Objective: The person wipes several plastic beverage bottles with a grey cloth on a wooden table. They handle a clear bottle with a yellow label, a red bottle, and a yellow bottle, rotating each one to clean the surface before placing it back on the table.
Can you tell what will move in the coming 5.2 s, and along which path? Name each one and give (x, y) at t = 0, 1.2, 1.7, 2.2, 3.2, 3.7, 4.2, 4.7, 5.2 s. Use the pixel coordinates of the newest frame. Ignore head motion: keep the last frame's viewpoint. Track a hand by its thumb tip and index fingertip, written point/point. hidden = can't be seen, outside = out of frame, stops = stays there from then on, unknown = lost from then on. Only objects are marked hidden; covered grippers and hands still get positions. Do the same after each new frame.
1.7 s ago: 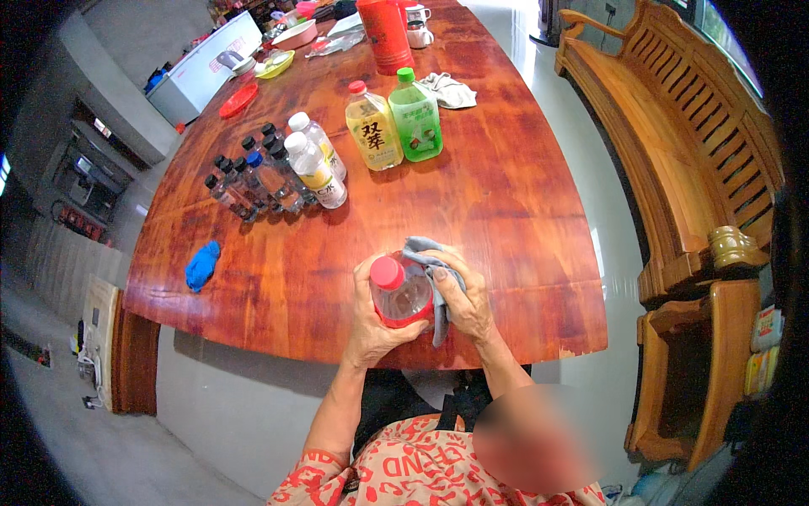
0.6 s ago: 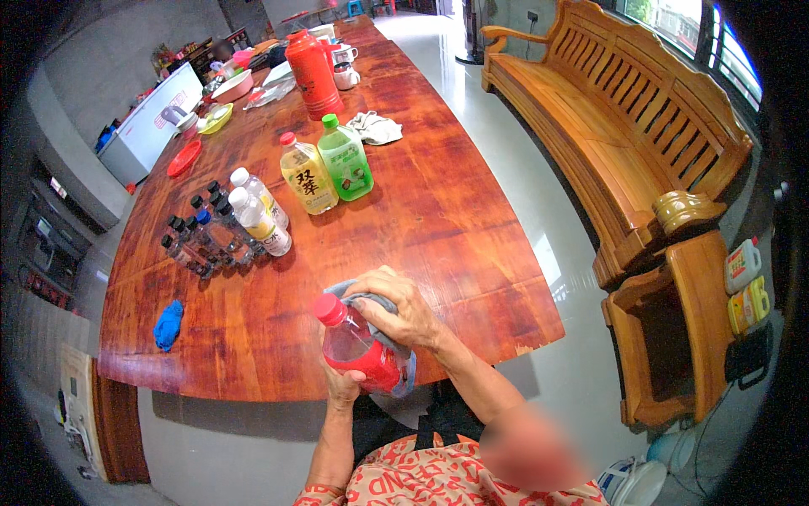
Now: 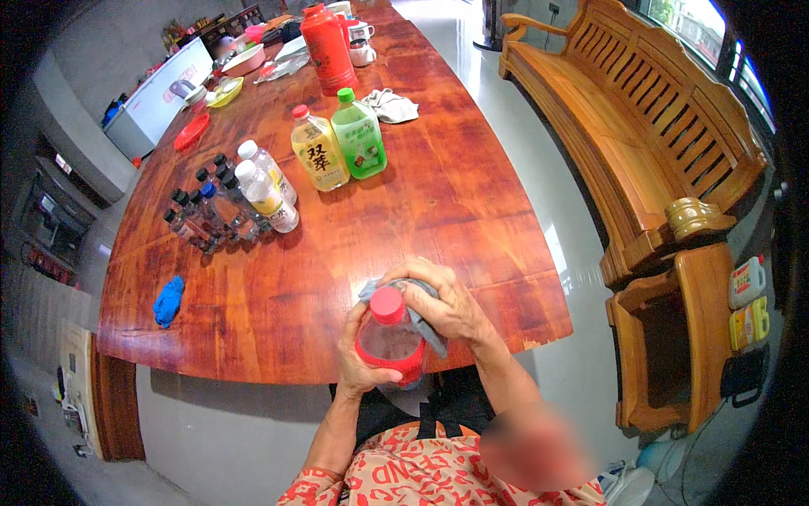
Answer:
red-labelled iced tea bottle: (389, 344) (388, 344) (389, 333) (376, 311) (355, 302) (344, 294) (347, 294) (357, 315) (373, 332)
grey cloth: (421, 310) (429, 311) (443, 326) (429, 304) (397, 321) (381, 314) (384, 317) (399, 303) (402, 293)
left hand: (404, 379)/(368, 295) (370, 381)/(364, 290) (365, 362)/(368, 290) (344, 325)/(341, 287) (347, 309)/(336, 285) (335, 308)/(323, 288) (344, 308)/(328, 288) (354, 325)/(334, 294) (359, 352)/(355, 308)
right hand: (400, 294)/(388, 284) (427, 297)/(408, 283) (428, 338)/(418, 287) (403, 323)/(414, 269) (394, 360)/(387, 331) (369, 359)/(363, 332) (373, 356)/(368, 330) (394, 300)/(386, 269) (411, 324)/(398, 283)

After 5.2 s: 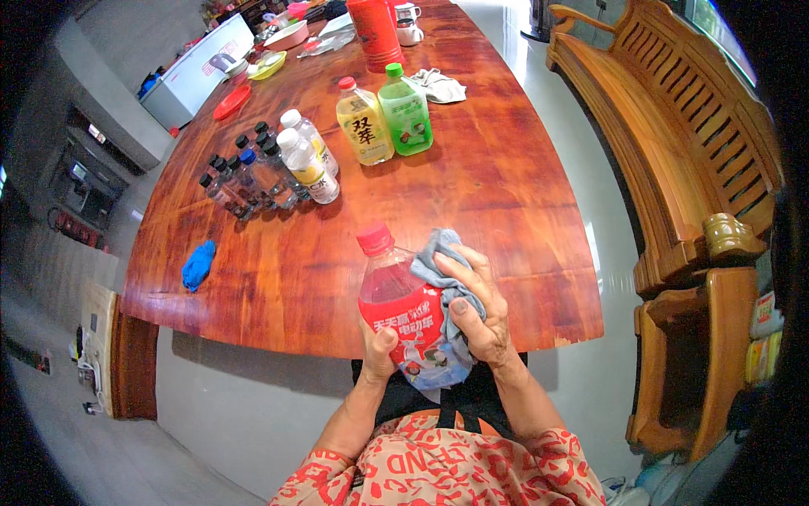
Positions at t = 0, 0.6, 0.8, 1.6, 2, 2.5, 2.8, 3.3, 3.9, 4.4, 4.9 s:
red-labelled iced tea bottle: (407, 310) (405, 313) (395, 308) (398, 281) (383, 285) (408, 318) (415, 326) (422, 316) (413, 290) (398, 279) (368, 306)
grey cloth: (442, 272) (438, 274) (442, 288) (461, 315) (444, 306) (439, 274) (451, 294) (453, 279) (451, 272) (428, 293) (411, 281)
left hand: (391, 329)/(390, 284) (395, 330)/(393, 281) (379, 325)/(382, 283) (382, 301)/(349, 259) (410, 312)/(364, 275) (417, 350)/(405, 293) (434, 362)/(409, 291) (439, 351)/(400, 274) (429, 327)/(391, 254) (387, 256)/(371, 245) (345, 304)/(333, 287)
right hand: (449, 305)/(440, 261) (438, 308)/(436, 265) (437, 325)/(444, 272) (430, 344)/(449, 277) (418, 343)/(442, 290) (447, 304)/(431, 263) (449, 351)/(442, 315) (447, 274)/(436, 254) (441, 290)/(446, 266) (430, 282)/(435, 263) (410, 288)/(410, 264)

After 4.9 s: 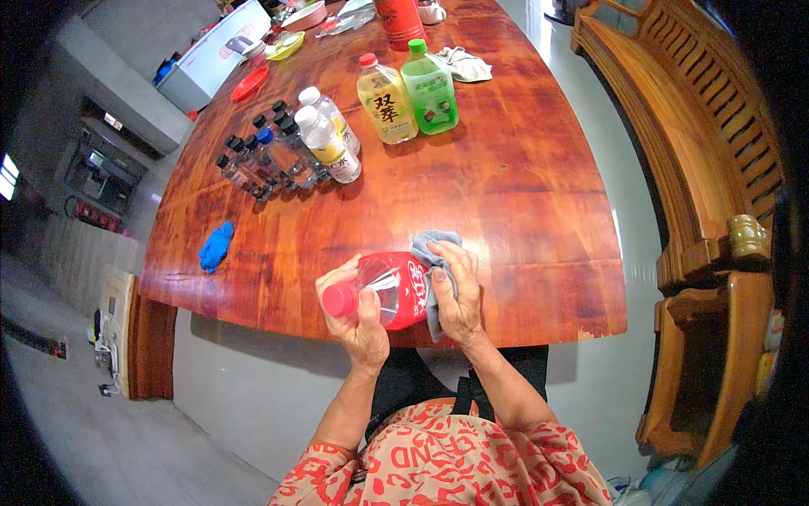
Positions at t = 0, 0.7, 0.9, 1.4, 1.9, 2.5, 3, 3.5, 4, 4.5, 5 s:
red-labelled iced tea bottle: (389, 291) (415, 333) (424, 330) (420, 303) (426, 306) (425, 267) (450, 279) (435, 308) (421, 318) (426, 332) (434, 323)
grey cloth: (435, 266) (434, 280) (438, 274) (457, 262) (437, 257) (462, 257) (477, 269) (449, 269) (426, 255) (433, 293) (455, 282)
left hand: (365, 289)/(353, 271) (425, 354)/(387, 336) (435, 367)/(396, 348) (427, 339)/(388, 299) (439, 322)/(414, 273) (443, 281)/(412, 242) (454, 269)/(438, 230) (448, 303)/(411, 266) (439, 322)/(401, 279) (430, 354)/(397, 311) (434, 360)/(397, 325)
right hand: (434, 273)/(434, 247) (446, 304)/(431, 286) (440, 281)/(428, 271) (462, 263)/(453, 253) (442, 276)/(429, 255) (445, 300)/(448, 258) (463, 239)/(451, 222) (455, 296)/(440, 272) (433, 308)/(417, 283) (438, 297)/(418, 279) (454, 269)/(443, 266)

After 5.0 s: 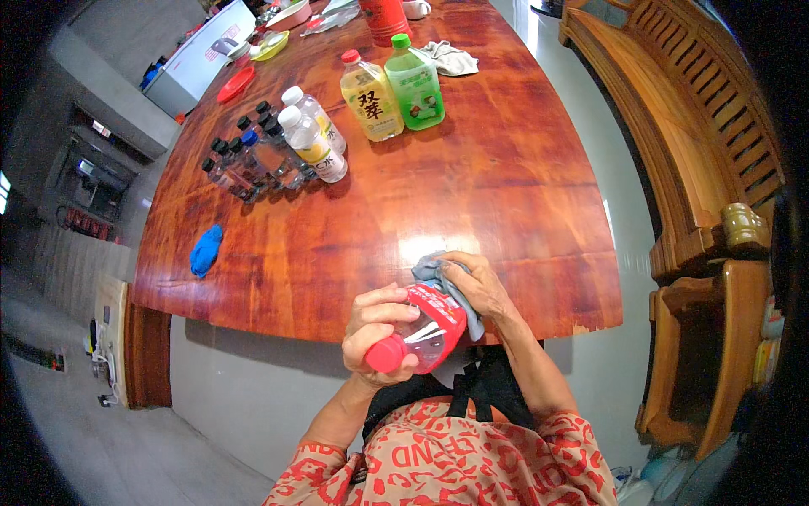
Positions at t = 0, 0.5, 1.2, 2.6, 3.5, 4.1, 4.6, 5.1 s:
red-labelled iced tea bottle: (423, 325) (399, 348) (410, 321) (418, 265) (390, 234) (378, 254) (395, 276) (385, 267)
grey cloth: (445, 281) (402, 295) (453, 284) (436, 317) (428, 278) (424, 302) (451, 288) (443, 283)
left hand: (425, 363)/(386, 329) (408, 377)/(366, 345) (392, 333)/(356, 312) (418, 283)/(380, 228) (399, 261)/(378, 233) (367, 275)/(375, 256) (390, 295)/(389, 266) (367, 292)/(390, 264)
right hand: (443, 268)/(432, 265) (415, 322)/(394, 302) (459, 272)/(451, 261) (426, 346)/(420, 335) (432, 306)/(418, 285) (427, 332)/(411, 318) (453, 269)/(441, 246) (444, 316)/(443, 281)

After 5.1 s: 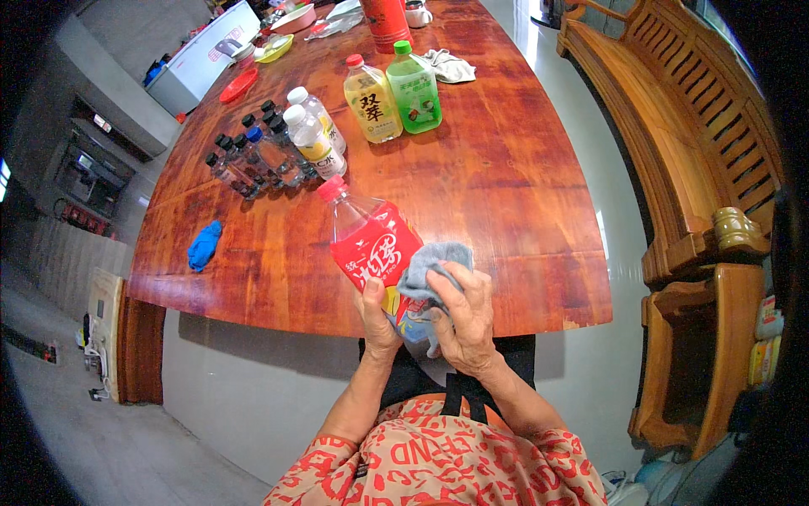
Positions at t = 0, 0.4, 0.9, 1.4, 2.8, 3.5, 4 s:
red-labelled iced tea bottle: (382, 259) (397, 270) (408, 259) (394, 284) (426, 310) (389, 284) (380, 270)
grey cloth: (437, 272) (448, 270) (450, 281) (430, 262) (471, 266) (434, 262) (436, 259)
left hand: (365, 281)/(387, 258) (383, 294)/(391, 263) (398, 298)/(382, 258) (408, 326)/(405, 275) (413, 347)/(417, 285) (391, 328)/(403, 272) (378, 307)/(383, 261)
right hand: (438, 304)/(437, 269) (452, 264)/(442, 242) (452, 291)/(460, 257) (440, 290)/(429, 261) (467, 238)/(445, 235) (437, 297)/(438, 256) (438, 284)/(439, 252)

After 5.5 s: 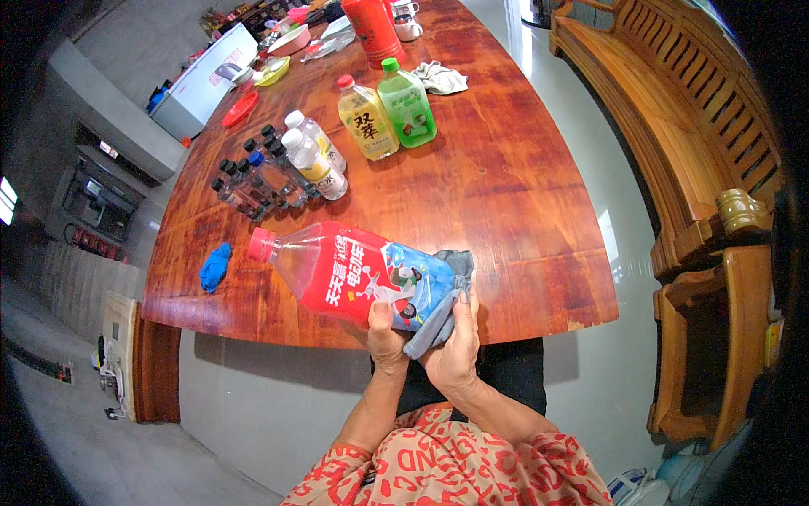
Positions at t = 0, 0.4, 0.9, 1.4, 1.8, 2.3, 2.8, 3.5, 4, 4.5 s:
red-labelled iced tea bottle: (358, 275) (370, 287) (370, 288) (399, 303) (411, 313) (446, 339) (437, 327) (430, 310) (458, 352) (436, 315)
grey cloth: (444, 304) (449, 257) (446, 288) (448, 292) (448, 288) (468, 279) (465, 280) (467, 280) (438, 289) (470, 267)
left hand: (369, 303)/(375, 274) (382, 319)/(389, 282) (381, 324)/(395, 288) (405, 343)/(401, 299) (427, 359)/(419, 306) (439, 378)/(433, 308) (441, 368)/(427, 295) (457, 347)/(418, 292) (439, 391)/(445, 314) (432, 355)/(428, 292)
right hand: (465, 291)/(451, 270) (469, 272)/(445, 260) (459, 293)/(453, 268) (446, 299)/(437, 268) (450, 322)/(440, 298) (444, 270)/(432, 272) (457, 299)/(457, 271) (459, 292)/(465, 269) (473, 278)/(446, 282) (465, 262)/(455, 250)

